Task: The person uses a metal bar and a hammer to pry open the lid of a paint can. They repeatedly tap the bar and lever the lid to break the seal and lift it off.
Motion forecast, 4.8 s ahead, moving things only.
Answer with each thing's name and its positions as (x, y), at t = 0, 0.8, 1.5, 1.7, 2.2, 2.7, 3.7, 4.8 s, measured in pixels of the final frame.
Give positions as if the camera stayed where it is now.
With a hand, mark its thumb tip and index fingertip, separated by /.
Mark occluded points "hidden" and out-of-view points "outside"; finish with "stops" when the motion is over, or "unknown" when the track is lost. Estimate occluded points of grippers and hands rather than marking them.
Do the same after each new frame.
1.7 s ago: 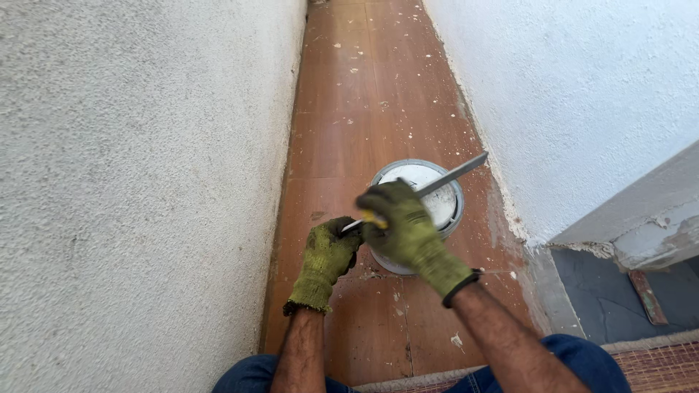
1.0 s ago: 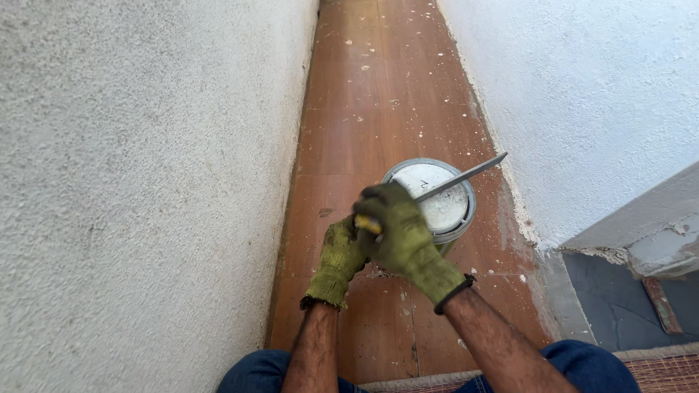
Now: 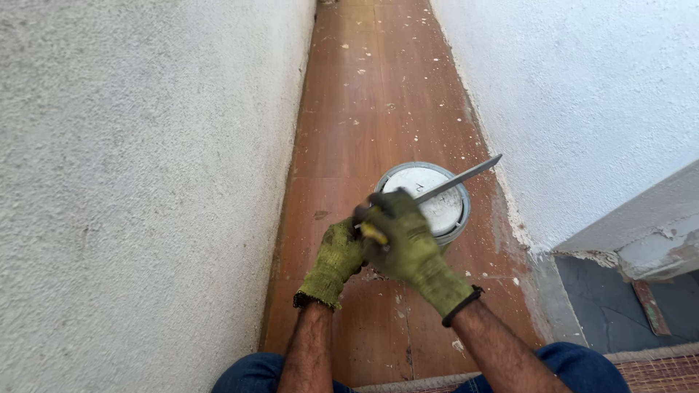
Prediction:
flat metal bar: (430, 194) (429, 193) (433, 194) (435, 188) (433, 189) (432, 191) (402, 200) (341, 217)
orange and yellow sanding disc: (374, 233) (369, 236) (374, 231) (390, 215) (388, 213) (391, 223) (435, 186) (428, 197)
left hand: (368, 230)/(365, 231) (368, 230)/(370, 234) (372, 234)/(370, 236) (371, 226)/(373, 231) (369, 228)/(370, 238) (378, 225)/(374, 238) (354, 218)/(349, 218) (411, 210)/(406, 200)
right hand: (372, 242)/(357, 217) (372, 246)/(358, 221) (370, 240)/(359, 225) (383, 217)/(377, 197) (381, 216)/(377, 197) (389, 232)/(379, 212) (429, 192)/(428, 171) (423, 203)/(416, 180)

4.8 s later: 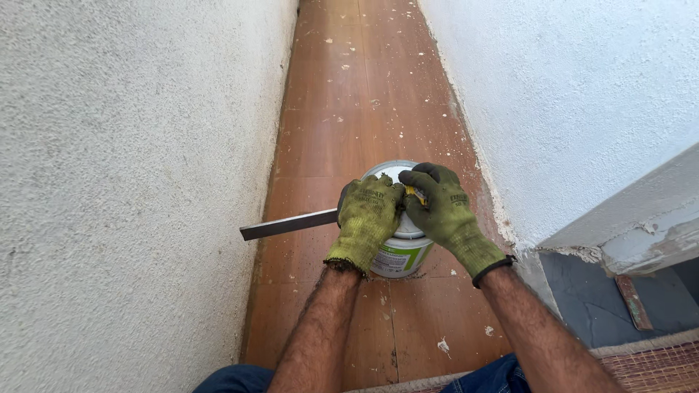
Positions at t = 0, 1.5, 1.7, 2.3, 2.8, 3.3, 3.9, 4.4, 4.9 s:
flat metal bar: (328, 216) (335, 214) (339, 212) stops
orange and yellow sanding disc: (416, 194) (432, 182) (431, 180) (434, 186) (430, 180) (421, 174) (436, 176) (441, 180) (441, 181)
left hand: (399, 208)/(395, 198) (414, 202)/(404, 192) (418, 209)/(406, 203) (416, 206)/(409, 198) (420, 203)/(415, 194) (418, 205)/(413, 197) (417, 203)/(415, 194) (419, 205)/(411, 199) (421, 203)/(416, 195)
right hand: (412, 201)/(404, 177) (426, 158)/(430, 167) (428, 152)/(436, 163) (432, 159)/(437, 172) (430, 154)/(436, 169) (421, 147)/(428, 164) (420, 167)/(429, 168) (426, 161)/(441, 168) (427, 164)/(443, 173)

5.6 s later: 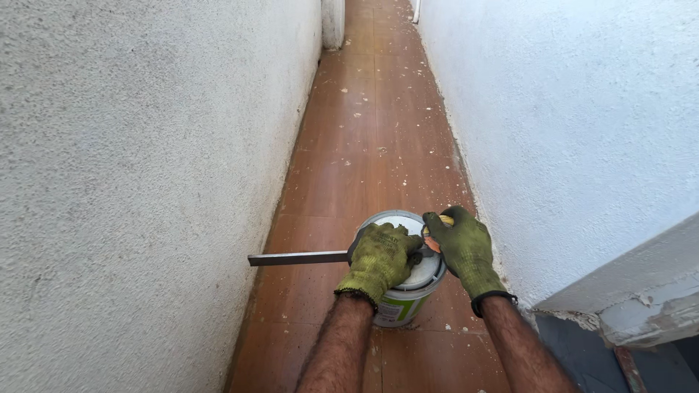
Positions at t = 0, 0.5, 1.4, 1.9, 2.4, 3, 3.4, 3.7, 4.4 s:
orange and yellow sanding disc: (437, 233) (437, 238) (436, 239) (447, 232) (438, 226) (470, 233) (443, 244) (443, 245) (462, 222)
right hand: (425, 215)/(440, 224) (432, 218)/(442, 226) (436, 220)/(442, 228) (452, 207)/(454, 214) (440, 207)/(448, 218) (468, 218)/(471, 217) (438, 226)/(447, 226) (440, 225)/(448, 227) (459, 209)/(470, 216)

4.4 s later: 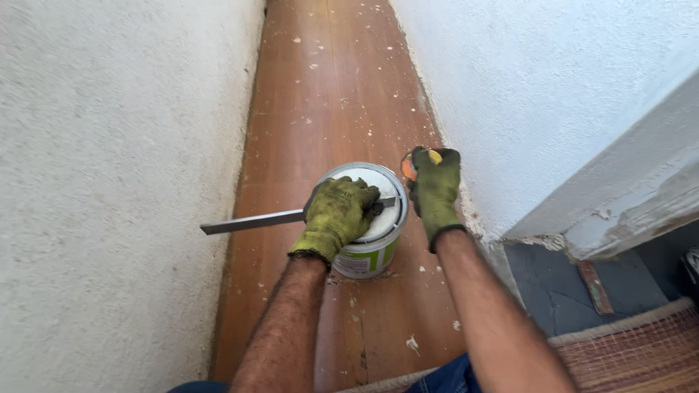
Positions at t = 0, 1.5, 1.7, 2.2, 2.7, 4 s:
orange and yellow sanding disc: (418, 165) (399, 182) (396, 180) (439, 167) (367, 142) (434, 178)
right hand: (413, 151)/(427, 156) (391, 169)/(409, 171) (391, 164)/(409, 165) (448, 150)/(452, 160) (371, 129)/(381, 126) (438, 161)/(439, 162)

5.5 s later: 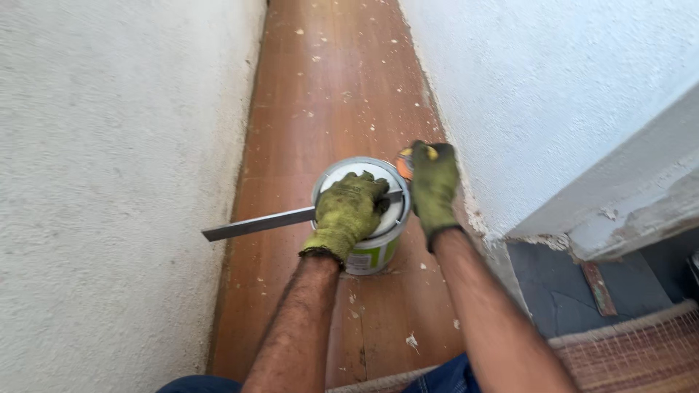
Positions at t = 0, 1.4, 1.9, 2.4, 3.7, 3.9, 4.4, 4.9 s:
flat metal bar: (304, 215) (303, 216) (303, 216) (302, 216) (302, 216) (304, 216) (300, 228) (348, 214)
orange and yellow sanding disc: (413, 162) (415, 188) (412, 185) (425, 185) (395, 167) (392, 169) (385, 163) (379, 167)
left hand: (380, 206)/(382, 198) (391, 204)/(379, 190) (392, 206)/(381, 195) (393, 207)/(381, 195) (387, 208)/(375, 190) (387, 207)/(368, 173) (357, 214)/(358, 191) (308, 229)/(287, 242)
right hand: (415, 142)/(425, 149) (411, 181)/(426, 168) (409, 179)/(418, 164) (419, 173)/(431, 163) (395, 155)/(408, 145) (392, 158)/(408, 148) (378, 167)/(392, 150) (368, 171)/(385, 153)

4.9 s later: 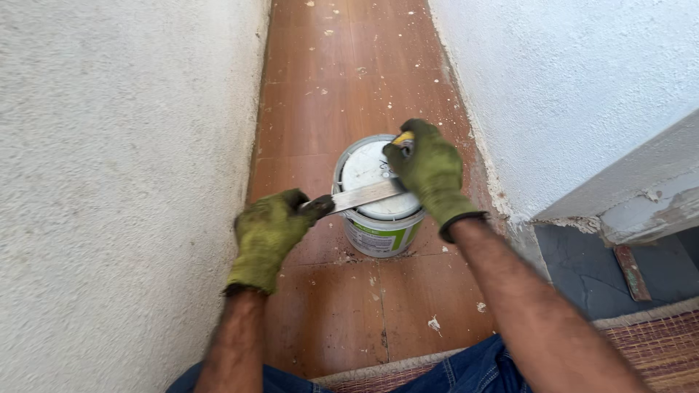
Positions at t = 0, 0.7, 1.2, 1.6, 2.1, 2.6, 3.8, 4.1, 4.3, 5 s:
flat metal bar: (371, 193) (369, 188) (371, 189) (382, 187) (381, 190) (375, 189) (387, 189) (383, 188) (379, 188) (386, 187)
orange and yellow sanding disc: (403, 143) hidden hidden hidden (376, 196) (392, 193) (318, 161) (438, 127) (535, 121) (417, 147)
left hand: (330, 209)/(307, 222) (353, 174)/(330, 178) (341, 181)/(314, 199) (333, 224)/(311, 211) (329, 217)/(301, 188) (314, 205)/(310, 208) (289, 184)/(320, 210) (292, 199)/(300, 210) (279, 194)/(296, 203) (249, 201)/(301, 201)
right hand: (392, 148)/(409, 128) (376, 155)/(390, 167) (367, 149)/(379, 157) (371, 182)/(389, 168) (363, 215)/(370, 186) (372, 217)/(372, 187) (330, 164)/(317, 156) (450, 117)/(442, 117) (533, 119)/(530, 106) (421, 131)/(419, 114)

